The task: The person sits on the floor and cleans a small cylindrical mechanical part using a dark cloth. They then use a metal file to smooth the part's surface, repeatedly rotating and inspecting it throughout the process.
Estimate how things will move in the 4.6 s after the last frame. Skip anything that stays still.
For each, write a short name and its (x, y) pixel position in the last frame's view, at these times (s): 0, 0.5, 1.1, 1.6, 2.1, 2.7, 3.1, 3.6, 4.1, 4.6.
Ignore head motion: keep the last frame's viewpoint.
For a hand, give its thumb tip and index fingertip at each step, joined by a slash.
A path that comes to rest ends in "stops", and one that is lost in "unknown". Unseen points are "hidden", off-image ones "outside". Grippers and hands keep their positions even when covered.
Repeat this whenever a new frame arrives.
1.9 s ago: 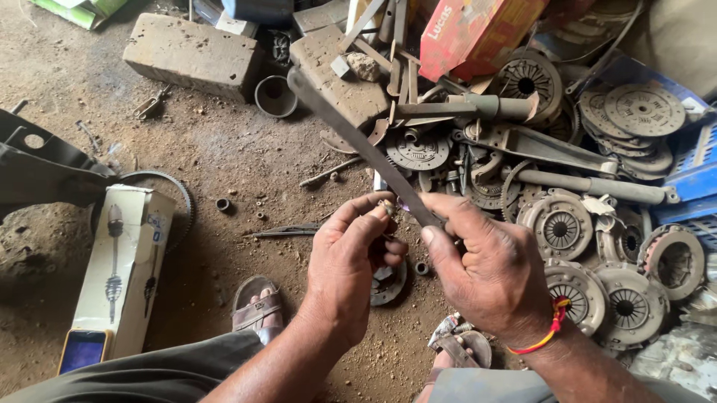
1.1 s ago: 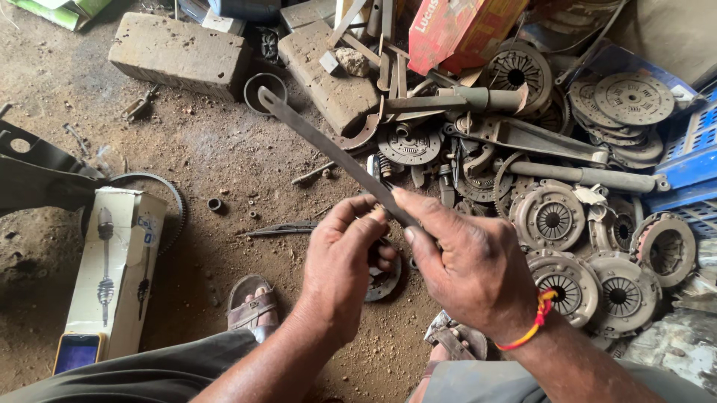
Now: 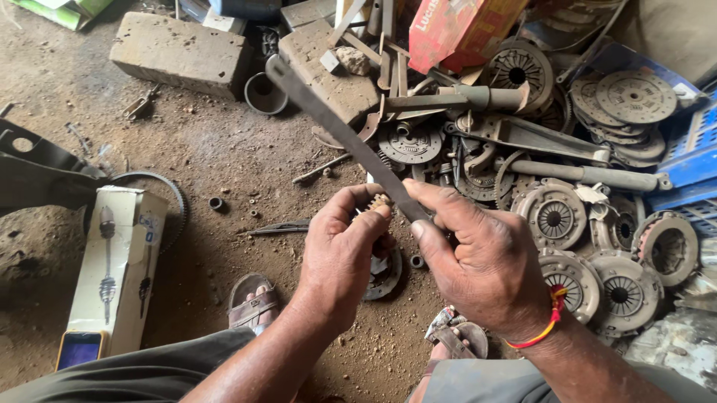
long flat metal file blade: (356, 147) (388, 134) (351, 158) (366, 152) (357, 167) (363, 155) (364, 157) (359, 162) (358, 175) (373, 155)
small cylindrical geared metal part: (378, 208) (387, 216) (392, 220) (390, 215) (389, 218) (386, 224) (380, 218) (384, 217) (391, 223) (384, 217)
left hand: (384, 208)/(389, 194) (394, 216)/(400, 207) (387, 215)/(401, 210) (388, 217)/(401, 205) (396, 221)/(404, 212) (395, 230)/(400, 216) (391, 224)/(398, 205) (396, 224)/(399, 209) (404, 229)/(408, 217) (391, 224)/(394, 201)
right hand: (418, 226)/(410, 180) (437, 202)/(430, 164) (417, 217)/(405, 181) (423, 218)/(412, 179) (427, 229)/(416, 190) (423, 214)/(411, 177) (420, 217)/(409, 179) (420, 225)/(410, 187) (427, 230)/(414, 192) (439, 230)/(424, 181)

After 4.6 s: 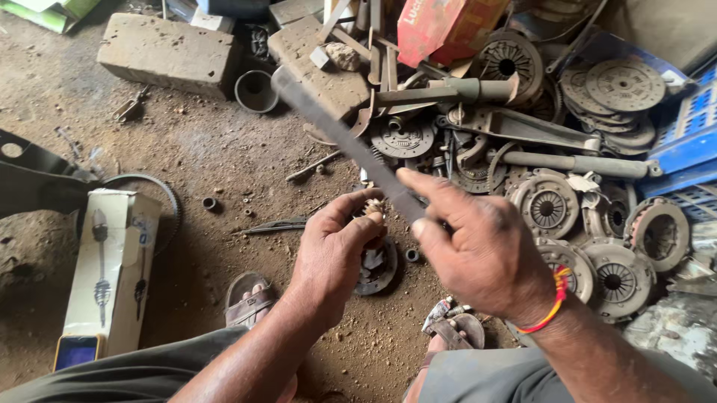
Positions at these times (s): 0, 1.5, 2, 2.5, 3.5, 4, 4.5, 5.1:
long flat metal file blade: (356, 149) (347, 165) (393, 150) (439, 154) (367, 201) (367, 201) (365, 204) (385, 197)
small cylindrical geared metal part: (372, 210) (370, 225) (358, 213) (359, 211) (336, 208) (348, 214) (373, 228) (353, 211)
left hand: (378, 217)/(381, 195) (384, 232)/(365, 220) (371, 222)/(349, 207) (376, 219)/(359, 206) (359, 205)/(332, 201) (364, 220)/(341, 216) (383, 237)/(366, 225) (367, 213)/(350, 210)
right hand: (424, 221)/(408, 173) (411, 220)/(391, 184) (421, 201)/(402, 175) (438, 175)/(439, 169) (387, 215)/(393, 209) (386, 216)/(397, 219) (392, 217)/(393, 210) (404, 219)/(389, 177)

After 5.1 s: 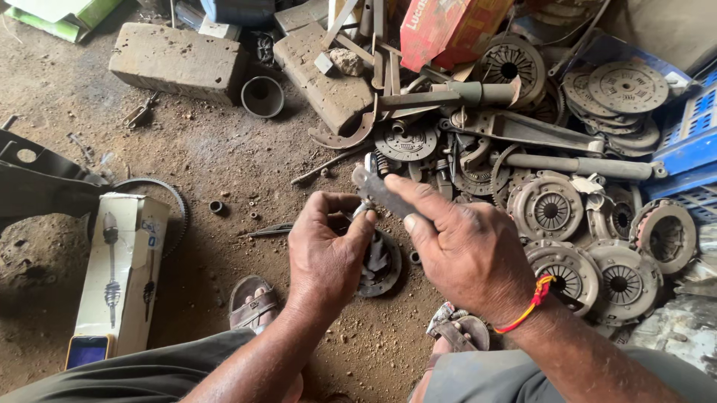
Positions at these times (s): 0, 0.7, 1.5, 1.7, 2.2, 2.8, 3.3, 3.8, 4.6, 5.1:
long flat metal file blade: (390, 198) (380, 202) (382, 201) (387, 203) (383, 211) (385, 192) (374, 191) (377, 188) (370, 190) (367, 191)
small cylindrical geared metal part: (358, 213) (358, 217) (359, 218) (362, 218) (393, 232) (364, 209) (366, 212) (365, 203) (357, 219) (364, 228)
left hand: (372, 215)/(355, 211) (376, 217)/(352, 216) (373, 220)/(355, 220) (376, 215)/(358, 217) (404, 247)/(386, 245) (377, 211)/(358, 207) (379, 214)/(367, 206) (369, 200)/(367, 193) (346, 198)/(354, 193) (349, 206)/(363, 211)
right hand: (409, 219)/(393, 179) (403, 224)/(385, 188) (407, 223)/(388, 186) (412, 228)/(394, 189) (409, 219)/(386, 195) (406, 214)/(392, 178) (397, 212)/(382, 173) (403, 210)/(386, 173) (395, 212)/(380, 173) (390, 212)/(376, 174)

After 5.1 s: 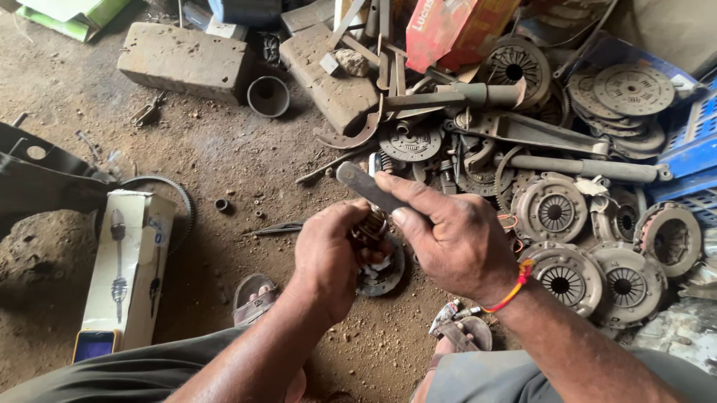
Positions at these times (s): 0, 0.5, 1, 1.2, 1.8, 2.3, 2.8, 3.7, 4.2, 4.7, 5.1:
long flat metal file blade: (372, 190) (370, 197) (382, 183) (376, 186) (372, 191) (366, 185) (364, 186) (375, 185) (364, 192) (357, 183) (355, 194)
small cylindrical geared metal part: (367, 227) (354, 223) (359, 215) (359, 215) (363, 219) (363, 221) (365, 221) (352, 217) (347, 216) (361, 219) (338, 213)
left hand: (353, 206)/(367, 211) (336, 201)/(358, 203) (341, 198)/(363, 201) (344, 203)/(365, 204) (346, 203)/(366, 209) (348, 203)/(369, 213) (351, 209)/(372, 216) (336, 197)/(351, 208) (328, 185)/(357, 206) (343, 196)/(369, 224) (320, 188)/(351, 212)

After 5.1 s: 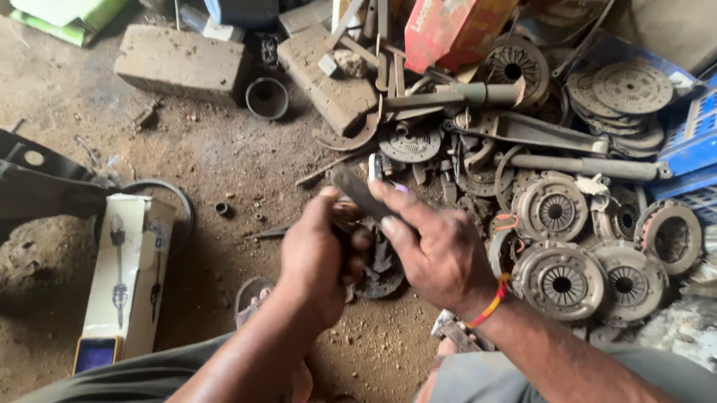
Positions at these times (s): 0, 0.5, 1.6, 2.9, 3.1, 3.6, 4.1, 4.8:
long flat metal file blade: (363, 197) (382, 190) (362, 191) (377, 191) (378, 187) (363, 197) stops
small cylindrical geared metal part: (345, 216) (350, 221) (362, 226) (341, 213) (347, 216) (353, 225) (366, 230) (361, 233)
left hand: (327, 190)/(358, 215) (331, 196)/(354, 216) (345, 208)/(365, 228) (333, 193)/(347, 211) (336, 199)/(352, 214) (340, 208)/(355, 216) (354, 208)/(364, 222) (347, 204)/(360, 224)

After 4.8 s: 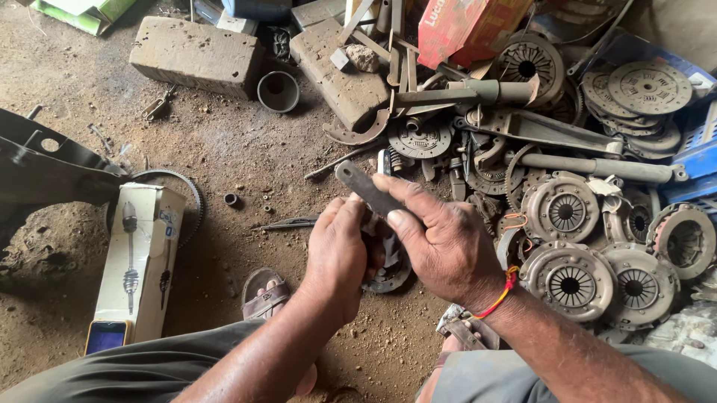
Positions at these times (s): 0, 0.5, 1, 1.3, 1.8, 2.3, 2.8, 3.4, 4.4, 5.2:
long flat metal file blade: (370, 191) (380, 178) (374, 177) (376, 178) (374, 188) (376, 189) (377, 187) (404, 174) (394, 175) (386, 185)
small cylindrical geared metal part: (369, 224) (383, 217) (371, 218) (374, 221) (344, 206) (344, 209) (352, 207) (363, 203) (373, 209) (372, 206)
left hand: (355, 195)/(367, 215) (380, 209)/(388, 206) (355, 189)/(370, 215) (361, 200)/(378, 215) (332, 183)/(346, 198) (330, 181)/(345, 199) (352, 192)/(368, 209) (350, 182)/(369, 199) (358, 187)/(371, 205) (358, 182)/(371, 211)
right hand: (391, 213)/(378, 175) (400, 199)/(390, 161) (396, 200)/(382, 163) (394, 201)/(381, 163) (395, 211)/(383, 175) (401, 210)/(387, 175) (399, 208)/(387, 174) (399, 203)/(393, 174) (406, 209)/(400, 153) (400, 215)/(389, 165)

